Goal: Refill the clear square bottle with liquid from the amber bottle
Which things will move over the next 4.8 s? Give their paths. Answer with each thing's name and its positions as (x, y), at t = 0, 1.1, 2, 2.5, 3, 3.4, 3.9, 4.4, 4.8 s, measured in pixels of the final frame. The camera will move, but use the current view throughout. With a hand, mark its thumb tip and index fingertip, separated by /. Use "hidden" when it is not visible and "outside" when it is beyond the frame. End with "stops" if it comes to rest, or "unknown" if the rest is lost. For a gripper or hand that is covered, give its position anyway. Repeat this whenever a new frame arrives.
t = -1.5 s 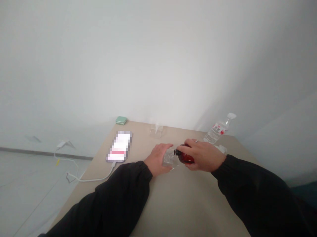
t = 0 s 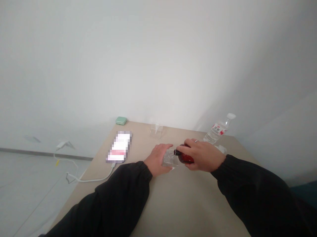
amber bottle: (185, 155) (185, 155) (182, 135) stops
large crumpled white tissue: (221, 149) (221, 149) (221, 149) (221, 149) (221, 149) (221, 149) (216, 149) (177, 156) (186, 157)
left hand: (170, 168)/(173, 146) (171, 168)/(173, 146) (170, 166)/(167, 140) stops
right hand: (186, 162)/(179, 151) (186, 163)/(179, 151) (180, 134)/(186, 121) (176, 135)/(186, 122) (201, 148)/(200, 143) (206, 148)/(205, 143) (217, 149)/(215, 148) (178, 160)/(173, 156) (188, 158)/(183, 159)

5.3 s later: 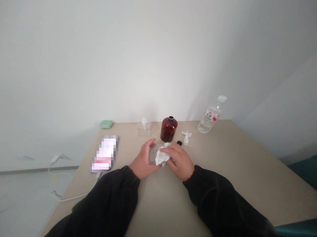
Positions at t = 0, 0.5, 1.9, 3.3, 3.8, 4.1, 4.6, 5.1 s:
large crumpled white tissue: (162, 155) (160, 151) (212, 146) (218, 152) stops
white pump cap: (186, 139) (186, 139) (186, 139) (175, 141) (159, 146) (159, 149) stops
left hand: (160, 164)/(154, 140) (161, 164)/(155, 140) (161, 165)/(154, 139) (161, 166)/(154, 140) (161, 166)/(155, 140) (162, 164)/(161, 142) (163, 165)/(162, 142) (162, 165)/(160, 141)
right hand: (168, 156)/(160, 151) (161, 155)/(160, 147) (211, 142)/(211, 139) (174, 143)/(173, 135) (157, 150)/(157, 144) (156, 154)/(156, 146) (160, 153)/(158, 147) (162, 151)/(156, 146)

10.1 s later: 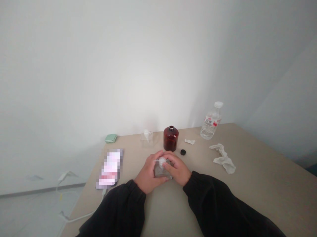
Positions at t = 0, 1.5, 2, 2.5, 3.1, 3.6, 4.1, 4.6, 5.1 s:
clear square bottle: (161, 169) (162, 169) (163, 169) (166, 166) (152, 132) (130, 134) (132, 143) (134, 144) (134, 144)
white pump cap: (162, 161) (162, 161) (164, 162) (167, 155) (150, 121) (129, 121) (130, 135) (133, 138) (133, 138)
left hand: (167, 178)/(163, 152) (167, 179)/(161, 151) (167, 181)/(157, 150) (169, 182)/(155, 148) (166, 179)/(157, 150) (165, 180)/(160, 151) (167, 176)/(166, 154) unknown
right hand: (162, 163)/(160, 163) (162, 164)/(159, 161) (161, 164)/(161, 161) (162, 158)/(164, 153) (146, 123)/(149, 122) (125, 124)/(129, 122) (127, 136)/(130, 134) (133, 133)/(135, 128) (145, 132)/(144, 131)

